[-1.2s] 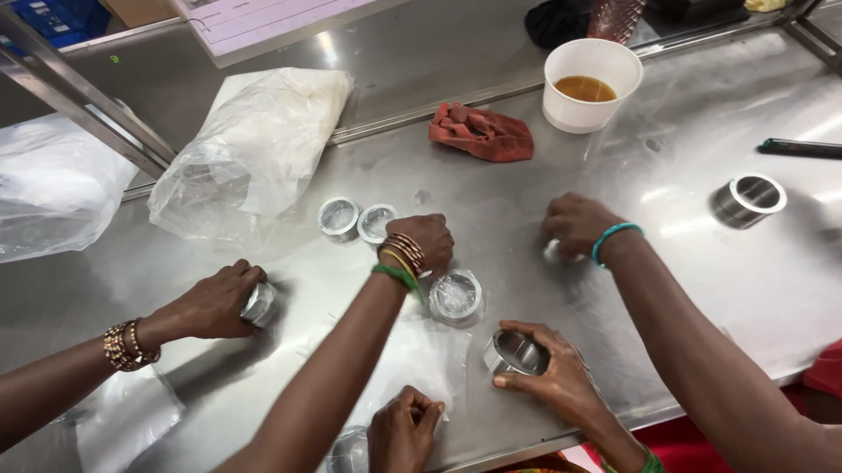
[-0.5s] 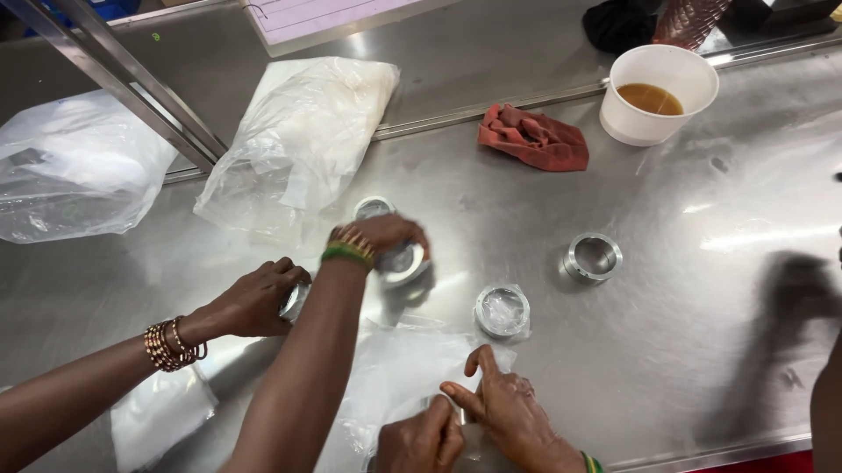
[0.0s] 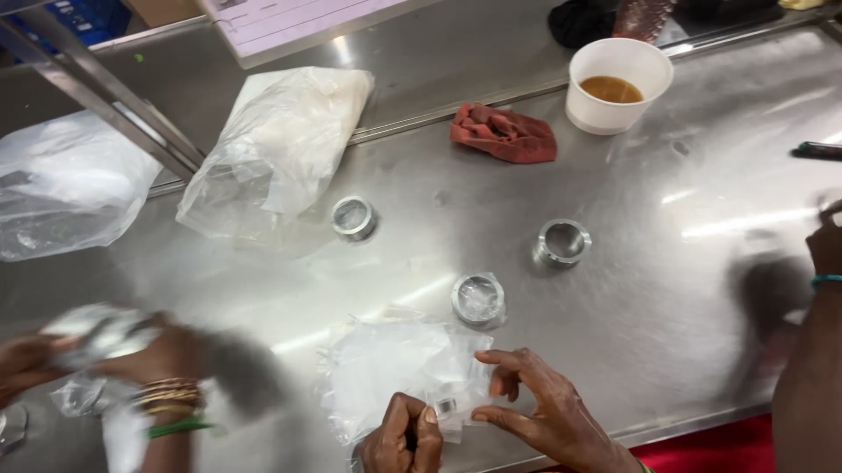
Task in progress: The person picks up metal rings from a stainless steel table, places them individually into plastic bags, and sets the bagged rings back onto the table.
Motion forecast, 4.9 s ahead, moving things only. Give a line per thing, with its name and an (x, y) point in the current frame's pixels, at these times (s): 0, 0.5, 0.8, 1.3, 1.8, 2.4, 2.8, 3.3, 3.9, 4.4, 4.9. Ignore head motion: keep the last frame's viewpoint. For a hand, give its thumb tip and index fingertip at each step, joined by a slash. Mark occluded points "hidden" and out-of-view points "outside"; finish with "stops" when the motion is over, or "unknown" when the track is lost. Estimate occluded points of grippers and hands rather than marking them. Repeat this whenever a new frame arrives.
metal ring: (447, 410) (508, 404) (531, 386) (528, 351) (447, 241) stops
metal ring: (562, 244) (562, 244) (562, 244) (562, 244) (562, 244) (538, 334) (456, 394) (431, 391) (468, 409) (488, 375) (536, 365)
small clear plastic bag: (455, 398) (535, 421) (534, 393) (528, 351) (447, 241) stops
small clear plastic bag: hidden hidden hidden hidden hidden (450, 373) (448, 377) (441, 381) (466, 410) (500, 384) (535, 365)
left hand: (422, 410)/(422, 426) (488, 437)/(481, 389) (530, 412)/(509, 385) (479, 425)/(455, 383) (454, 411)/(443, 416) (462, 406)/(441, 413) (422, 387)/(419, 399) (412, 391)/(410, 406) (443, 419)/(439, 437) (482, 399)/(464, 379) (484, 435)/(464, 383)
right hand: (477, 421)/(478, 354) (524, 424)/(527, 424) (547, 421)/(540, 390) (514, 330)/(526, 309) (473, 231)/(476, 218) (517, 368)/(528, 299) (447, 416)/(454, 361) (427, 374)/(442, 347) (471, 425)/(451, 381) (529, 406)/(501, 405) (524, 351)/(543, 319)

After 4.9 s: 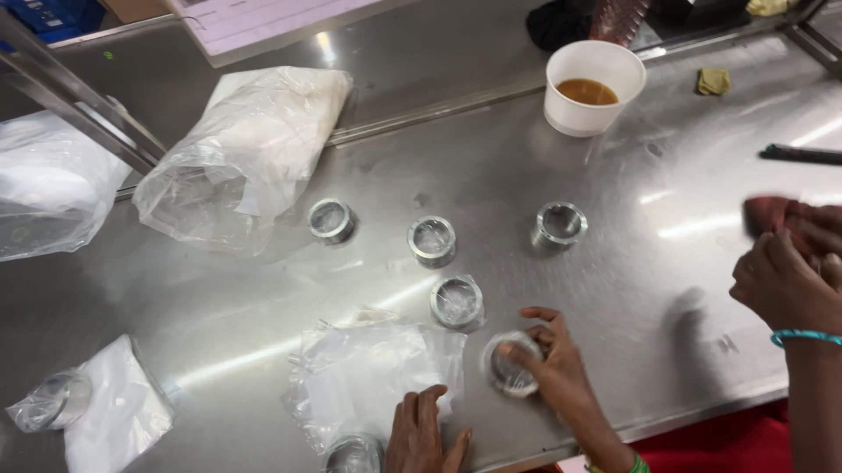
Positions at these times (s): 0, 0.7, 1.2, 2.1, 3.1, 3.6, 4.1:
metal ring: (512, 364) (466, 251) stops
metal ring: (559, 226) (551, 220) (509, 350) hidden (484, 383) (534, 376) (496, 281)
small clear plastic bag: (512, 364) (466, 251) stops
small clear plastic bag: hidden (436, 379) (439, 393) (440, 381) (495, 405) (527, 376) (498, 280)
left hand: (462, 434)/(442, 383) (431, 417)/(423, 414) (428, 416)/(414, 426) (419, 409)/(412, 412) (464, 402)/(458, 383) (492, 392)/(499, 379) unknown
right hand: (501, 351)/(520, 318) (526, 243)/(544, 206) (485, 380)/(497, 319) (396, 379)/(418, 365) (511, 414)/(497, 414) (511, 379)/(531, 352) (483, 314)/(493, 253)

